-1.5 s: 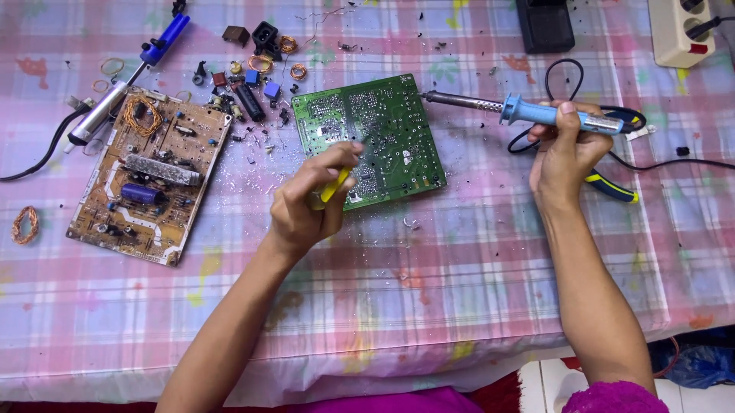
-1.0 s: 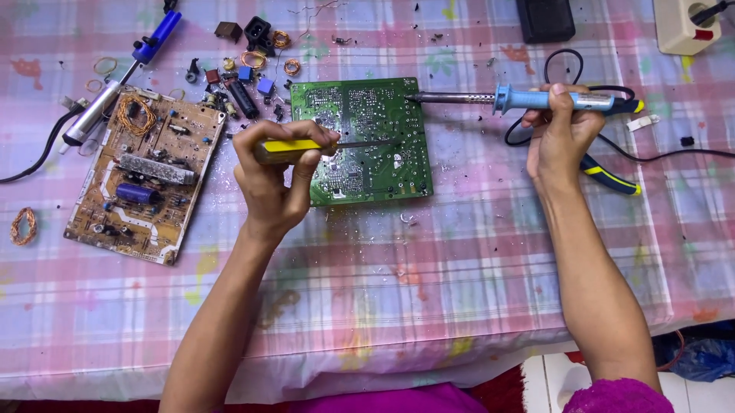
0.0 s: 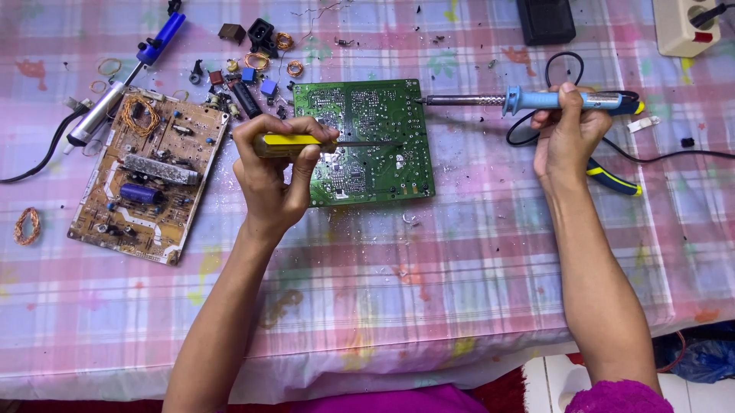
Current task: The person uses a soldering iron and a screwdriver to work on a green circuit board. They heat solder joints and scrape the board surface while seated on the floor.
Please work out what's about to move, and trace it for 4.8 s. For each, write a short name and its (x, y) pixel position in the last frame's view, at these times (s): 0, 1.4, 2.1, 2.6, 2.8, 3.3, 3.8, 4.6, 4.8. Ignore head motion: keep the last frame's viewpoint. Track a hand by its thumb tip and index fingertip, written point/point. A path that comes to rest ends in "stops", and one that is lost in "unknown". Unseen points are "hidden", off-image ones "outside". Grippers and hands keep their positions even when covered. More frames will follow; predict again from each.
right hand: (566, 84)/(563, 96) (583, 80)/(577, 90) (577, 83)/(572, 93) (575, 83)/(571, 93) (577, 84)/(575, 95) (579, 85)/(577, 96) (583, 85)/(578, 98) stops

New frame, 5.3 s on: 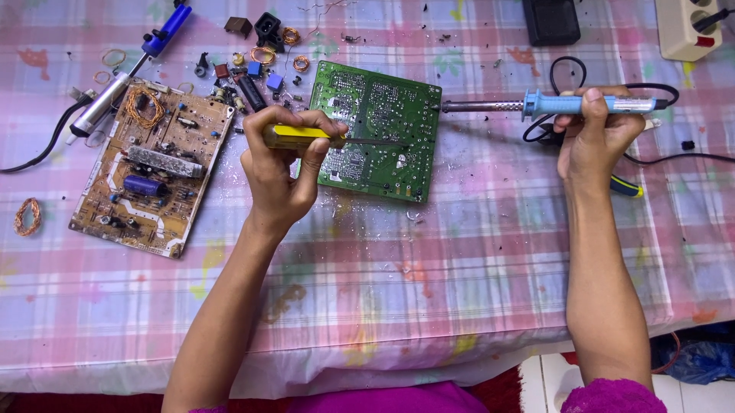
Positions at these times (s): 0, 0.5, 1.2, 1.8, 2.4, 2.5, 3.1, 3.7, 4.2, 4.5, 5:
light blue soldering iron: (544, 104) (547, 104) (620, 74) outside (609, 12) stops
yellow-handled screwdriver: (335, 139) (335, 139) (336, 140) (335, 145) (386, 193) (392, 193) (469, 163) (499, 134) (484, 121) (495, 100) (495, 58)
green circuit board: (372, 132) (372, 132) (370, 136) (370, 136) (370, 136) (370, 136) (367, 142) (368, 139) (364, 135) (357, 129) (359, 130)
left hand: (320, 137)/(298, 128) (320, 137)/(297, 129) (321, 139)/(298, 130) (328, 147)/(302, 135) (393, 210)/(373, 204) (398, 214)/(381, 210) (395, 178)/(395, 161) (405, 193)/(383, 151) (392, 204)/(388, 184) (386, 197)/(383, 185) (385, 197)/(383, 184)
right hand: (591, 89)/(589, 102) (594, 88)/(592, 100) (673, 73)/(655, 88) outside (612, 51)/(617, 45) (613, 57)/(612, 51) (464, 161)/(449, 155) (485, 137)/(469, 119) (477, 124)/(455, 106) (490, 107)/(457, 80) (491, 60)/(454, 66)

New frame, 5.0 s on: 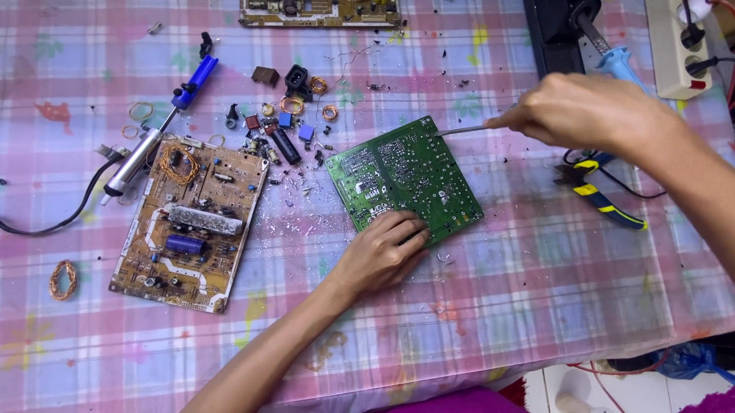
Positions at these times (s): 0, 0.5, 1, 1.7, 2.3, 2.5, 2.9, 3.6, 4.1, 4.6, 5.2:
yellow-handled screwdriver: (528, 119) (527, 117) (531, 146) (526, 151) (534, 144) (533, 152) (528, 149) (528, 136) (530, 125) stops
right hand: (526, 121)/(487, 122) (510, 124)/(488, 123) (524, 150)/(492, 131) (518, 149)/(485, 140) (521, 149)/(495, 125) (524, 160)/(495, 136) (520, 156)/(491, 136) (510, 135)/(481, 132) (537, 127)/(480, 119) (518, 123)/(474, 125) (504, 127)/(476, 127)

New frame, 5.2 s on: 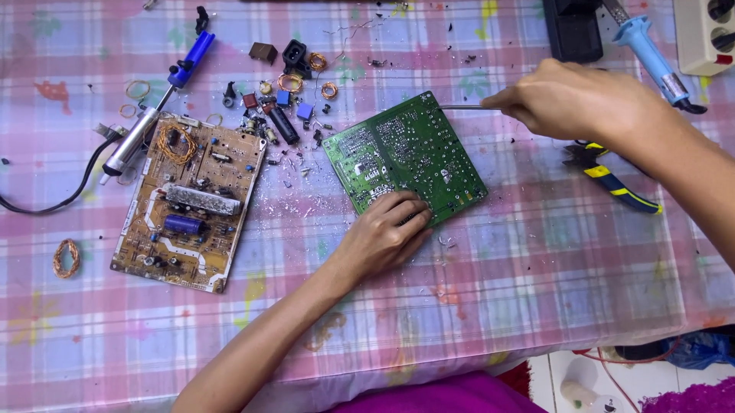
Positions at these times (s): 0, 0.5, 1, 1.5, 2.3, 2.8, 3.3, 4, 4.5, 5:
yellow-handled screwdriver: (534, 106) (529, 121) (508, 133) (517, 155) (479, 181) (475, 171) (477, 151) (477, 149) (493, 133) (504, 137)
green circuit board: (405, 166) (404, 167) (419, 187) (425, 186) (448, 166) (446, 167) (440, 178) (440, 177) (427, 181) (420, 179)
left hand: (430, 227)/(426, 217) (430, 227)/(426, 217) (430, 232)/(424, 216) (425, 226)/(400, 190) (462, 263)/(461, 232) (460, 266)/(458, 241) (447, 247)/(448, 224) (438, 242)/(457, 234) (430, 223)/(436, 214) (448, 250)/(458, 251)
right hand: (509, 103)/(480, 104) (512, 125)/(476, 103) (508, 138)/(464, 117) (521, 156)/(482, 131) (468, 193)/(434, 161) (468, 186)/(430, 155) (473, 161)/(439, 138) (475, 158)/(440, 136) (482, 144)/(449, 122) (493, 148)/(463, 125)

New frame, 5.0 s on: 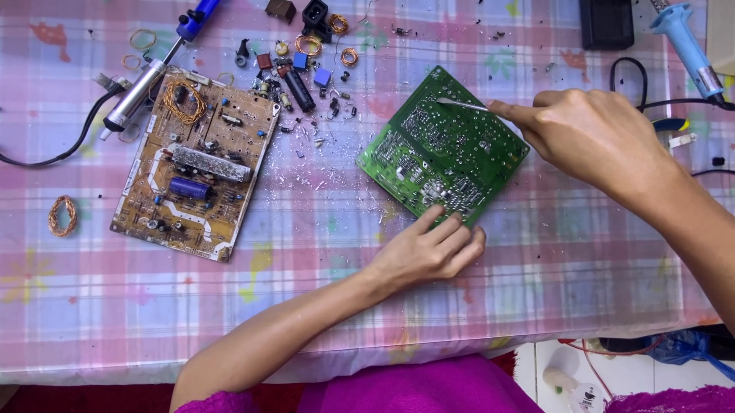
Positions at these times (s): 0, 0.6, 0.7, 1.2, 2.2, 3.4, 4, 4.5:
yellow-handled screwdriver: (535, 117) (551, 99) (552, 96) (539, 70) (537, 70) (539, 72) (553, 92) (545, 75)
left hand: (466, 230)/(476, 231) (461, 228)/(469, 227) (464, 229)/(470, 226) (467, 225)/(474, 224) (463, 226)/(474, 225) (464, 221)/(469, 228) (463, 223)/(474, 222) (456, 218)/(470, 223)
right hand: (521, 127)/(492, 102) (548, 108)/(506, 80) (551, 102)/(506, 80) (556, 73)/(507, 88) (551, 69)/(509, 87) (547, 70)/(498, 80) (556, 99)/(493, 70) (547, 81)/(536, 96)

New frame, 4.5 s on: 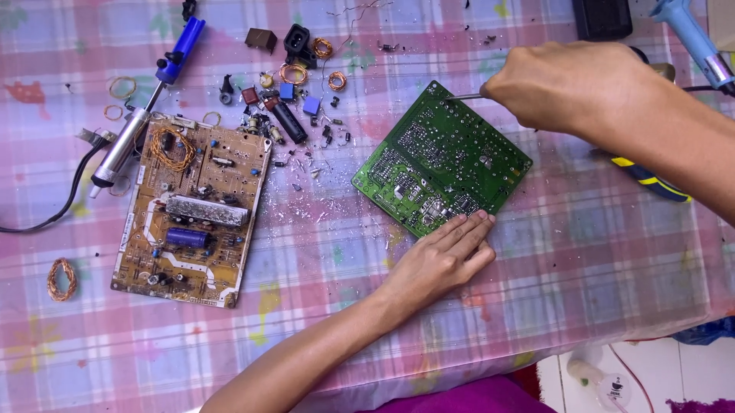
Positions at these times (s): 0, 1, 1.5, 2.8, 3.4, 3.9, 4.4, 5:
yellow-handled screwdriver: (547, 87) (548, 87) (576, 162) (633, 167) (644, 150) (638, 144) (636, 146) (593, 157)
green circuit board: (442, 169) (442, 170) (464, 181) (445, 154) (443, 152) (442, 156) (441, 152) (435, 144)
left hand: (466, 239)/(481, 245) (477, 245)/(485, 241) (490, 253)/(485, 252) (449, 237)/(411, 169) (449, 237)/(425, 172) (449, 241)/(428, 175) (450, 237)/(431, 175) (449, 231)/(426, 172)
right hand: (550, 94)/(539, 109) (527, 95)/(524, 105) (578, 158)/(561, 120) (614, 170)/(566, 151) (626, 153)/(552, 156) (610, 158)/(555, 140) (606, 145)/(548, 148) (581, 155)/(576, 110)

